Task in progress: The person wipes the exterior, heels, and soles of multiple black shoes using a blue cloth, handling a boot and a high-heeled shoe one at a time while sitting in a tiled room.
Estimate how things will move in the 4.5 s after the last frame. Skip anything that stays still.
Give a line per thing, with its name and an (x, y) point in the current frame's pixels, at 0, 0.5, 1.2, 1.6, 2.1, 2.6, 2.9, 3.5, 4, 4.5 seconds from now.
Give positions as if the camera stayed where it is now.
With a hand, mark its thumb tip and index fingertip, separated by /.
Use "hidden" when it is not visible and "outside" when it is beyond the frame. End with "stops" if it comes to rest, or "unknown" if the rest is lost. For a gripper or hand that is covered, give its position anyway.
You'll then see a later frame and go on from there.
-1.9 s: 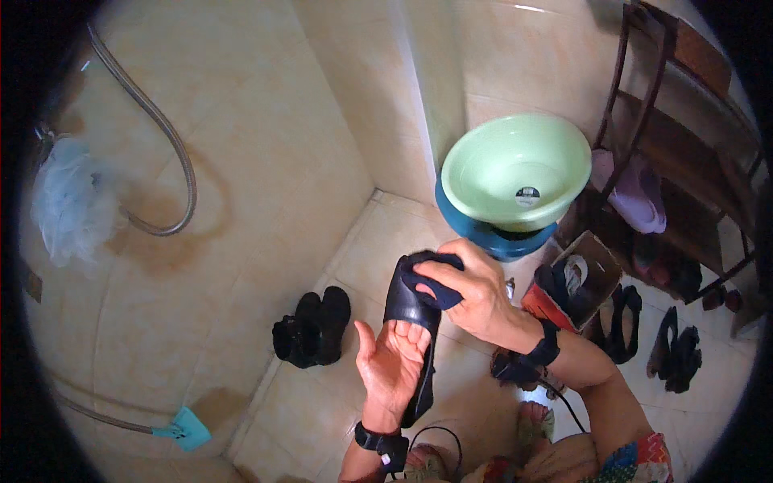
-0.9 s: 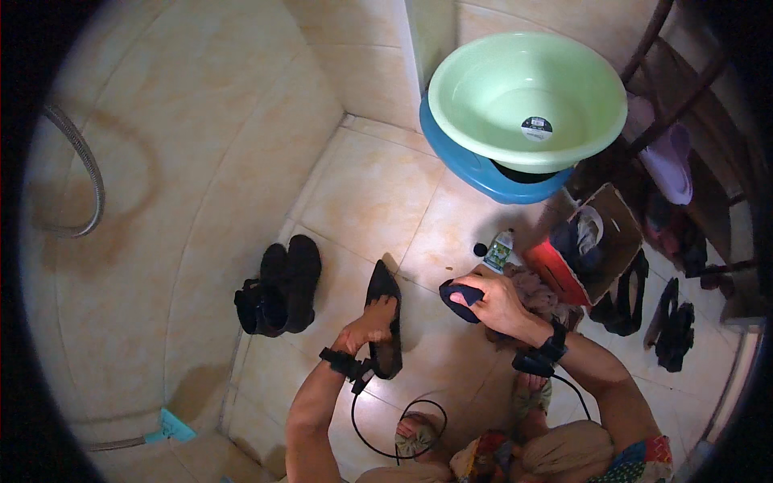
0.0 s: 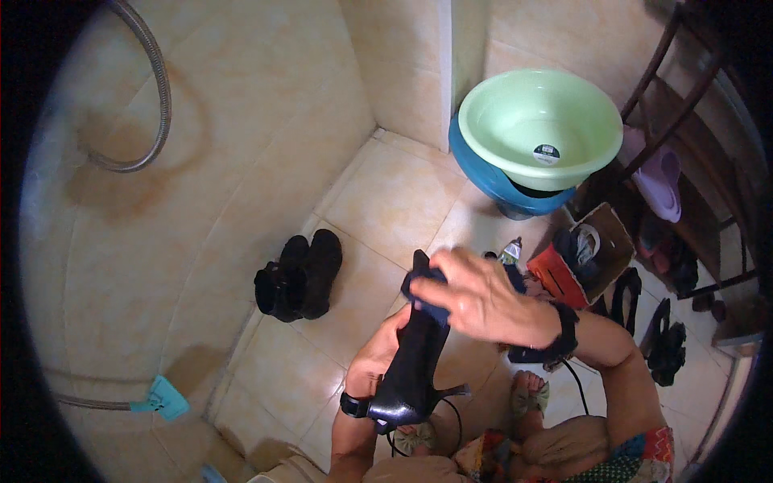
black pointed high-heeled shoe: (417, 348) (433, 339) (434, 344) (430, 305) (422, 298) (413, 308) (424, 307) (435, 283) (419, 260) (391, 292)
dark blue cloth: (428, 293) (424, 356) (433, 320) (424, 367) (430, 358) (480, 347) (486, 318) (483, 268) (428, 281) (418, 272)
left hand: (419, 360)/(433, 299) (432, 368)/(433, 305) (447, 336)/(448, 277) (447, 306)/(438, 253) (432, 271)/(430, 245) (425, 294)/(433, 272) (422, 300)/(430, 282) (373, 280)/(404, 265) (369, 288)/(397, 263) (359, 293)/(382, 267)
right hand: (438, 305)/(424, 294) (441, 349)/(425, 340) (445, 348)/(422, 341) (448, 375)/(424, 364) (446, 380)/(418, 371) (470, 347)/(455, 292) (477, 298)/(459, 282) (465, 256)/(467, 224) (434, 297)/(426, 271) (419, 281)/(416, 251)

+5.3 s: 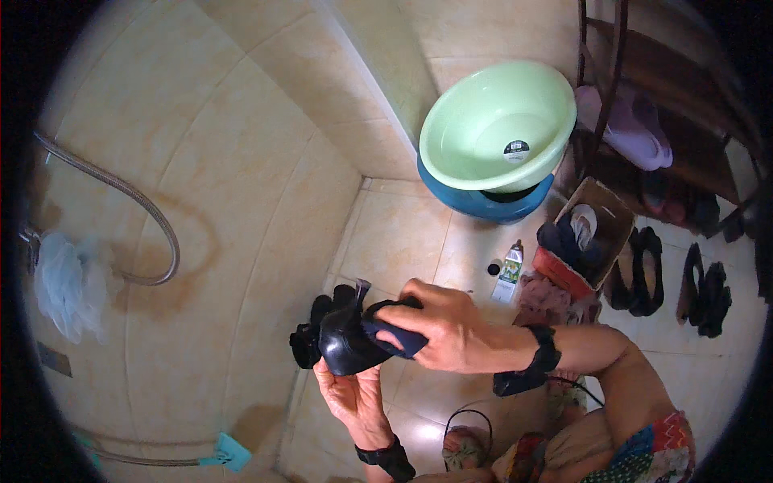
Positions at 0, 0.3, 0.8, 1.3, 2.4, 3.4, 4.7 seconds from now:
black pointed high-heeled shoe: (360, 336) (369, 337) (370, 325) (357, 329) (423, 356) (400, 375) (399, 385)
dark blue cloth: (395, 327) (401, 324) (415, 339) (467, 322) (484, 330) (404, 337) (385, 381)
left hand: (314, 358)/(325, 328) (320, 359)/(329, 332) (323, 352)/(329, 328) (297, 353)/(306, 326) (410, 352)/(411, 351) (431, 349)/(425, 333) (443, 359)/(442, 340)
right hand: (395, 330)/(395, 316) (407, 327)/(404, 318) (407, 339)/(393, 320) (469, 324)/(461, 308) (478, 328)/(477, 314) (429, 342)/(388, 347) (412, 408)/(387, 404)

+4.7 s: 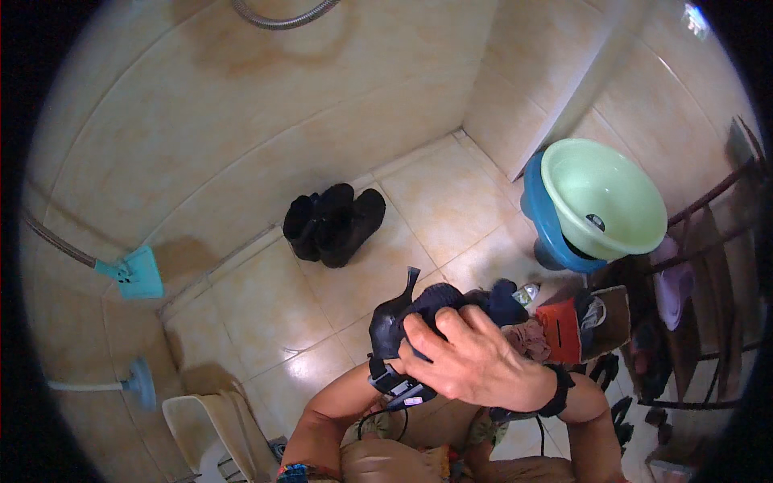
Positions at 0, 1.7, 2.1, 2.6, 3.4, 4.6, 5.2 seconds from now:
black pointed high-heeled shoe: (401, 324) (420, 305) (441, 278) (475, 278) (466, 292) (430, 302) (472, 282)
dark blue cloth: (432, 314) (470, 314) (506, 291) (520, 287) (484, 323) (492, 299) (539, 275)
left hand: (466, 327)/(480, 310) (462, 328)/(468, 305) (454, 329)/(451, 310) (416, 287)/(445, 287) (416, 291)/(451, 282) (464, 333)/(468, 310) (432, 283)/(447, 272)
right hand: (437, 358)/(419, 339) (496, 316)/(488, 287) (507, 304)/(509, 273) (503, 301)/(504, 274) (482, 340)/(476, 318) (494, 310)/(489, 283) (530, 273)/(542, 256)

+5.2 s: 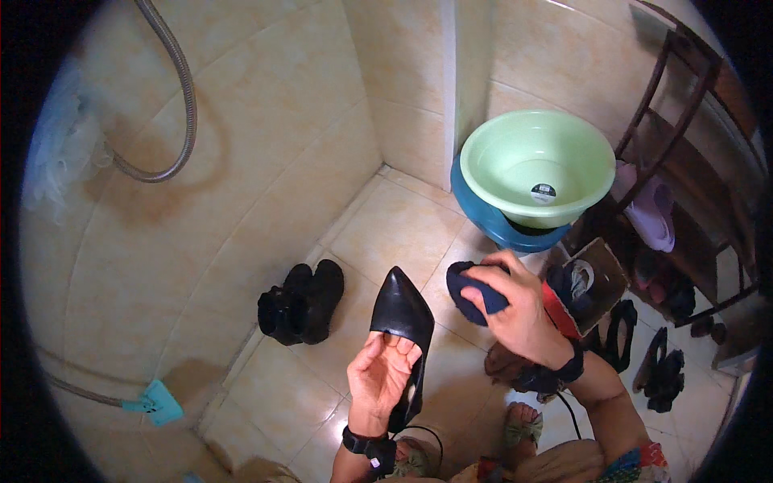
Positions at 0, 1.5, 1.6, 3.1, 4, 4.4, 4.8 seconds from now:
black pointed high-heeled shoe: (406, 326) (372, 332) (374, 333) (395, 344) (433, 338) (435, 348) (444, 348)
dark blue cloth: (475, 291) (429, 371) (427, 363) (462, 358) (429, 359) (448, 324) (476, 316)
left hand: (379, 337)/(389, 321) (335, 325)/(344, 310) (336, 326)/(346, 311) (423, 380)/(405, 364) (415, 395)/(402, 371) (433, 391)/(425, 373) (428, 389)/(419, 373)
right hand: (465, 292)/(469, 272) (410, 354)/(411, 345) (411, 346)/(413, 337) (466, 359)/(456, 345) (430, 360)/(422, 344) (443, 343)/(437, 336) (473, 316)/(473, 305)

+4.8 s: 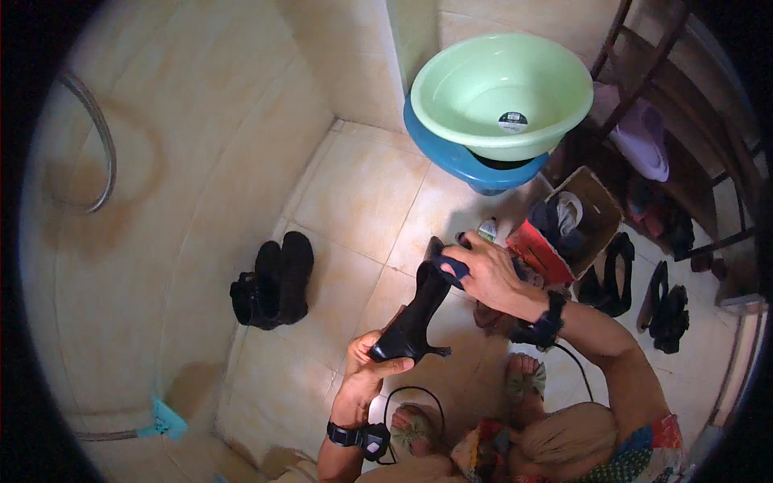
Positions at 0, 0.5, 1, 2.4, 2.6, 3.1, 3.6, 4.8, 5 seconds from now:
black pointed high-heeled shoe: (418, 312) (363, 227) (352, 226) stops
black pointed high-heeled shoe: (653, 296) (653, 296) (650, 299) (407, 311) (412, 311) (412, 300) (383, 273) (351, 334) (355, 342)
dark blue cloth: (451, 269) (581, 352) (645, 348) (457, 375) (474, 365) (485, 329) (426, 278) (376, 304) (390, 287)
left hand: (409, 358)/(397, 342) (363, 267)/(357, 238) (348, 267)/(343, 246) (394, 315)/(399, 311) (387, 299)/(406, 296) (375, 296)/(393, 292) (349, 277)/(356, 280) (321, 332)/(392, 285) (431, 342)/(419, 304)
right hand: (447, 270)/(446, 258) (574, 353)/(590, 323) (644, 337)/(658, 324) (454, 373)/(436, 358) (469, 369)/(455, 352) (471, 327)/(469, 315) (425, 296)/(410, 274) (371, 302)/(355, 293) (383, 294)/(369, 280)

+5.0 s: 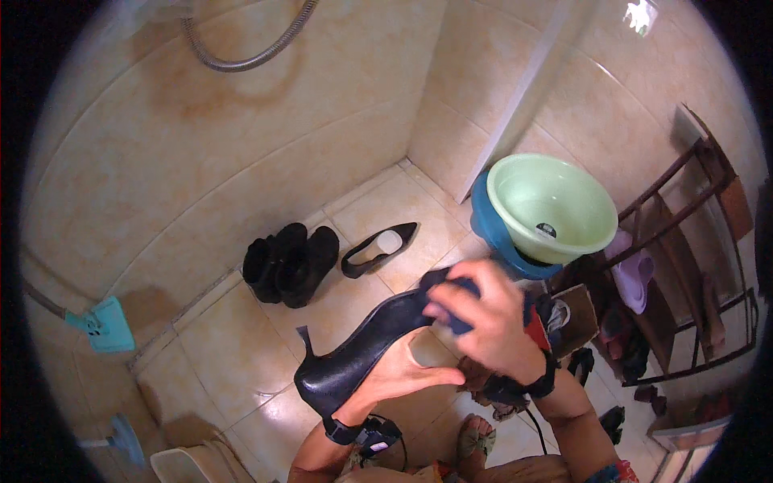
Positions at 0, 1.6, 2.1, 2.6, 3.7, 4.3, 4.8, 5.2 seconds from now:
black pointed high-heeled shoe: (366, 344) (391, 354) (377, 350) (374, 340) (421, 322) (384, 329) (411, 317) (414, 307)
dark blue cloth: (451, 302) (435, 306) (390, 347) (483, 288) (459, 278) (436, 323) (492, 287) (455, 331)
left hand: (456, 363)/(443, 333) (436, 344)/(432, 325) (431, 366)/(431, 344) (434, 355)/(427, 334) (372, 303)/(415, 300) (416, 347)/(416, 320) (357, 332)/(420, 294) (330, 299)/(416, 285)
right hand: (437, 306)/(439, 288) (439, 330)/(426, 316) (416, 366)/(403, 356) (472, 298)/(472, 278) (449, 298)/(451, 270) (436, 333)/(436, 309) (477, 283)/(485, 271) (451, 343)/(443, 322)

